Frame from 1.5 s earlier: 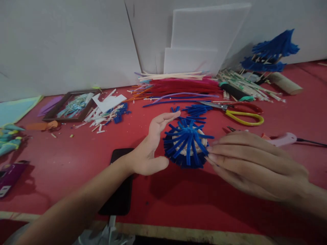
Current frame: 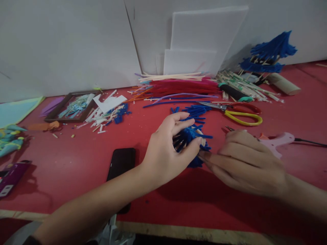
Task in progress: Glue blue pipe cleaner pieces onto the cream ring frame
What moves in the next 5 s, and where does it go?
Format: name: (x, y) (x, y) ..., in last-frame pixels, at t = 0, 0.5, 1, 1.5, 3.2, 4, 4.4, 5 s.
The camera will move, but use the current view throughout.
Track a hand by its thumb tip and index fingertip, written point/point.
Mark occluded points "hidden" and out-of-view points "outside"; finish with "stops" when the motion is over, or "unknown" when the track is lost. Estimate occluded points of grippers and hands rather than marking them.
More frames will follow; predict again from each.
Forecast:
pink hot glue gun: (269, 144) (269, 144) (269, 144) (269, 144) (282, 115) (268, 170) (270, 169) (267, 170)
left hand: (201, 140)/(192, 121) (200, 138)/(190, 120) (199, 135)/(193, 117) (172, 124)/(171, 131) (187, 156)/(169, 126) (169, 162)/(172, 125) (187, 144)/(183, 122) (193, 142)/(187, 124)
right hand: (204, 154)/(207, 164) (203, 153)/(204, 159) (202, 154)/(203, 161) (250, 144)/(251, 143) (252, 138)/(254, 136) (265, 164)/(240, 152) (253, 159)/(242, 156) (257, 159)/(251, 159)

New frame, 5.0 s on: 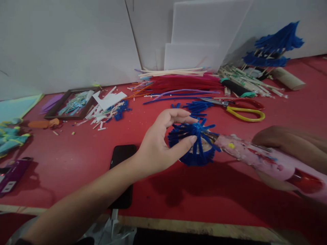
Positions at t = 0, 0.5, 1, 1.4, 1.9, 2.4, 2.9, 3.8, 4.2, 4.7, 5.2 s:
pink hot glue gun: (271, 163) (285, 174) (278, 175) (277, 175) (281, 179) (300, 163) (323, 144) stops
blue pipe cleaner piece: hidden hidden hidden hidden hidden hidden hidden (211, 100) (230, 110) (252, 153) (222, 174)
left hand: (195, 138)/(189, 119) (188, 136)/(184, 117) (181, 139)/(183, 119) (180, 141)/(182, 119) (180, 140)/(182, 118) (170, 148)/(168, 127) (171, 130)/(168, 132) (182, 89)/(168, 103) (203, 114)/(200, 122) (208, 138)/(210, 147) (201, 151)/(207, 170)
right hand: (259, 154)/(253, 154) (291, 174)/(261, 156) (277, 173)/(258, 164) (277, 170)/(261, 166) (278, 177)/(263, 169) unknown

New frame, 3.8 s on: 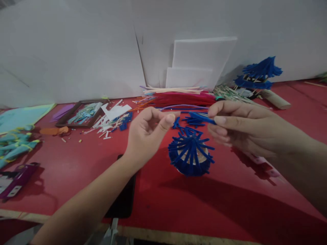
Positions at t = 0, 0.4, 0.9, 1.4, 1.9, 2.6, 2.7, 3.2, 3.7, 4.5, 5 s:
blue pipe cleaner piece: (205, 119) (218, 129) (236, 164) (215, 182) (218, 169) (204, 154) (204, 154) (203, 154) (202, 157) stops
left hand: (181, 112)/(170, 120) (198, 130)/(196, 136) (203, 150)/(204, 158) (197, 161)/(203, 178) (197, 158)/(202, 163) (197, 154)/(193, 128) (199, 154)/(194, 128) (197, 151)/(196, 127) (205, 150)/(198, 126) stops
right hand: (208, 122)/(209, 119) (217, 130)/(217, 120) (213, 172)/(222, 172) (233, 187)/(222, 193) (241, 172)/(232, 180) (216, 161)/(217, 171) (214, 161)/(215, 169) (213, 165)/(211, 169) (208, 160)/(208, 167) (214, 165)/(210, 171) (212, 171)/(208, 171)

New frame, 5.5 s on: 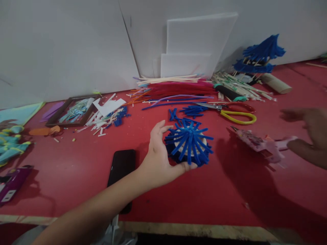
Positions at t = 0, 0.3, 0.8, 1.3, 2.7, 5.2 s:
pink hot glue gun: (263, 145) (265, 146) hidden hidden (235, 160) (251, 174)
left hand: (196, 168)/(164, 123) (185, 152)/(167, 119) (181, 155)/(168, 117) (180, 155)/(167, 119) (178, 153)/(167, 120) unknown

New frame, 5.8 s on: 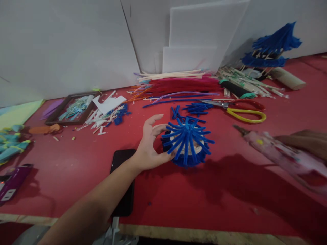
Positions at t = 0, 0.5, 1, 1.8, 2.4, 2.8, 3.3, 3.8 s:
pink hot glue gun: (274, 158) (276, 141) stops
blue pipe cleaner piece: hidden hidden hidden (217, 91) (226, 127) (215, 121) (218, 123) (219, 141)

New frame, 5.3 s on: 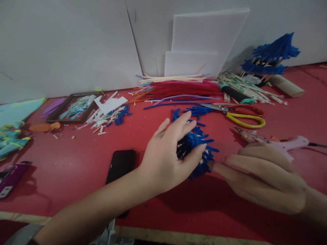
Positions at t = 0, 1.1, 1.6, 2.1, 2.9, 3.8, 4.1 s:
blue pipe cleaner piece: (205, 157) (206, 158) (206, 158) (206, 158) (204, 144) hidden hidden
left hand: (204, 148)/(197, 115) (203, 147)/(198, 120) (205, 147)/(198, 119) (204, 147)/(199, 119) (194, 148)/(197, 126) (198, 146)/(204, 126) (198, 144)/(203, 127)
right hand: (225, 162)/(213, 175) (218, 163)/(212, 169) (220, 165)/(213, 170) (220, 163)/(212, 168) (213, 149)/(210, 150) (290, 142)/(274, 129) (280, 150)/(270, 136)

